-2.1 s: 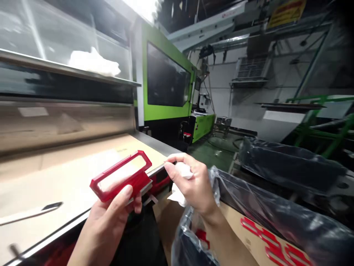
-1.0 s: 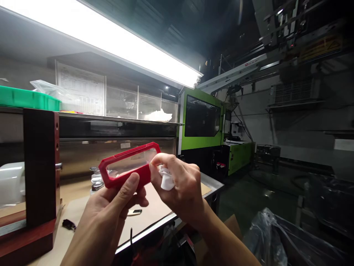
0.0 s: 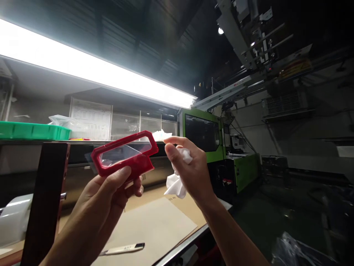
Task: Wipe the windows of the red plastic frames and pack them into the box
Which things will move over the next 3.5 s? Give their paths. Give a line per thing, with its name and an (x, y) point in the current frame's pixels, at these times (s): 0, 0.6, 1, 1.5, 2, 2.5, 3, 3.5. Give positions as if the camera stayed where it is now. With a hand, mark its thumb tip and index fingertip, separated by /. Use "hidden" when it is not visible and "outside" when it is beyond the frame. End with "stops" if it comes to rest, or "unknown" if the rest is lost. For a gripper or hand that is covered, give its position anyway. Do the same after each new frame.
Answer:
red plastic frame with film-covered window: (125, 156) (125, 122) (123, 117) (112, 105) (111, 115) (99, 187) outside hidden
white wiping cloth: (177, 178) (173, 169) (163, 170) (150, 162) (149, 166) (142, 210) outside hidden
left hand: (137, 167)/(139, 166) (132, 139)/(137, 144) (132, 132)/(135, 135) (120, 123)/(129, 115) (116, 129)/(121, 116) (100, 204)/(110, 193) outside unknown
right hand: (164, 149)/(161, 149) (165, 112)/(168, 129) (149, 113)/(153, 129) (132, 116)/(131, 117) (122, 131)/(122, 128) (108, 200)/(119, 196) outside unknown

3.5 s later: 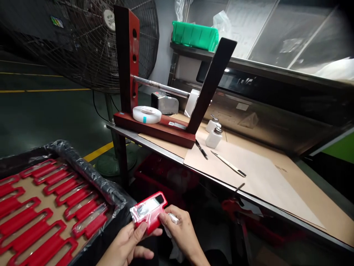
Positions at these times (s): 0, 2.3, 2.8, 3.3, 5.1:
red plastic frame with clear window: hidden hidden (200, 216) (181, 214) hidden
white wiping cloth: (174, 224) hidden (214, 244) outside (241, 134)

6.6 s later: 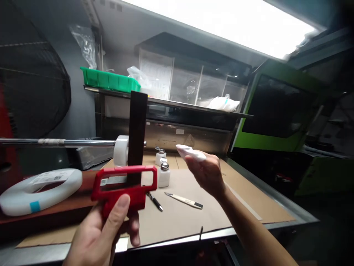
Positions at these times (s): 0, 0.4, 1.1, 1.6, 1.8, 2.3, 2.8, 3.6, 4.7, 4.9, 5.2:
red plastic frame with clear window: (124, 188) (214, 76) hidden hidden hidden hidden hidden hidden hidden hidden hidden
white wiping cloth: (191, 153) (341, 109) hidden hidden hidden hidden hidden hidden hidden hidden hidden
left hand: (141, 187)/(137, 189) (230, 108)/(210, 115) unknown
right hand: (187, 158)/(178, 152) (338, 118)/(284, 131) unknown

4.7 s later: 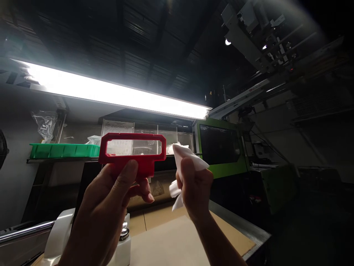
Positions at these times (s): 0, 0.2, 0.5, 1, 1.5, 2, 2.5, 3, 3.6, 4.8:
white wiping cloth: (187, 163) (182, 162) (171, 157) (176, 151) (184, 155) (164, 210) (155, 213) (157, 209) stops
left hand: (141, 161)/(146, 168) (142, 162)/(147, 165) (142, 164)/(147, 167) (138, 163)/(143, 167) (137, 161)/(142, 167) (143, 163)/(146, 164) (139, 166)/(144, 165) (142, 166)/(144, 164) (140, 167)/(144, 165) (142, 169)/(144, 166)
right hand: (180, 157)/(171, 150) (170, 168)/(167, 174) (166, 162)/(173, 174) (168, 157)/(170, 166) (175, 154)/(167, 160) (166, 157)/(160, 166) (164, 158)/(154, 166) (165, 158)/(167, 188) (164, 159)/(153, 165) (165, 159)/(167, 188)

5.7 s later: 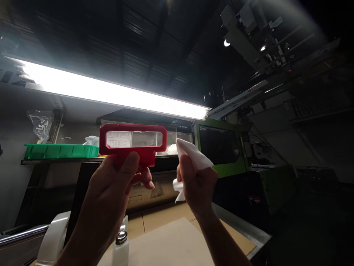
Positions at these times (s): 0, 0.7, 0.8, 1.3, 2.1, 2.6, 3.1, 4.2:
red plastic frame with clear window: (133, 144) (138, 145) (139, 146) (140, 148) (142, 148) (140, 148) (140, 146) (144, 148)
white wiping cloth: (191, 158) (171, 162) (176, 162) (174, 166) (176, 159) (179, 156) (192, 152) (173, 200)
left hand: (140, 153)/(144, 157) (145, 154)/(149, 164) (146, 155)/(150, 163) (148, 156)/(151, 165) (148, 156)/(152, 162) (144, 156)/(149, 161) (146, 152)/(150, 160) (145, 157)/(149, 164)
right hand: (177, 158)/(173, 163) (164, 164)/(179, 175) (166, 165)/(181, 176) (163, 175)/(181, 179) (169, 162)/(179, 171) (170, 159)/(181, 171) (185, 142)/(190, 166) (171, 152)/(164, 160)

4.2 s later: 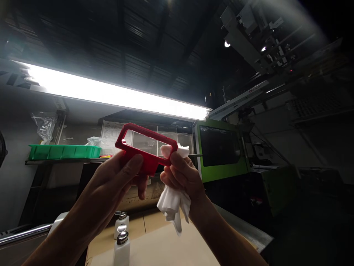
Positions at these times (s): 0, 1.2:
red plastic frame with clear window: (145, 149) (136, 144)
left hand: (146, 158)/(150, 164) (141, 154)/(144, 160)

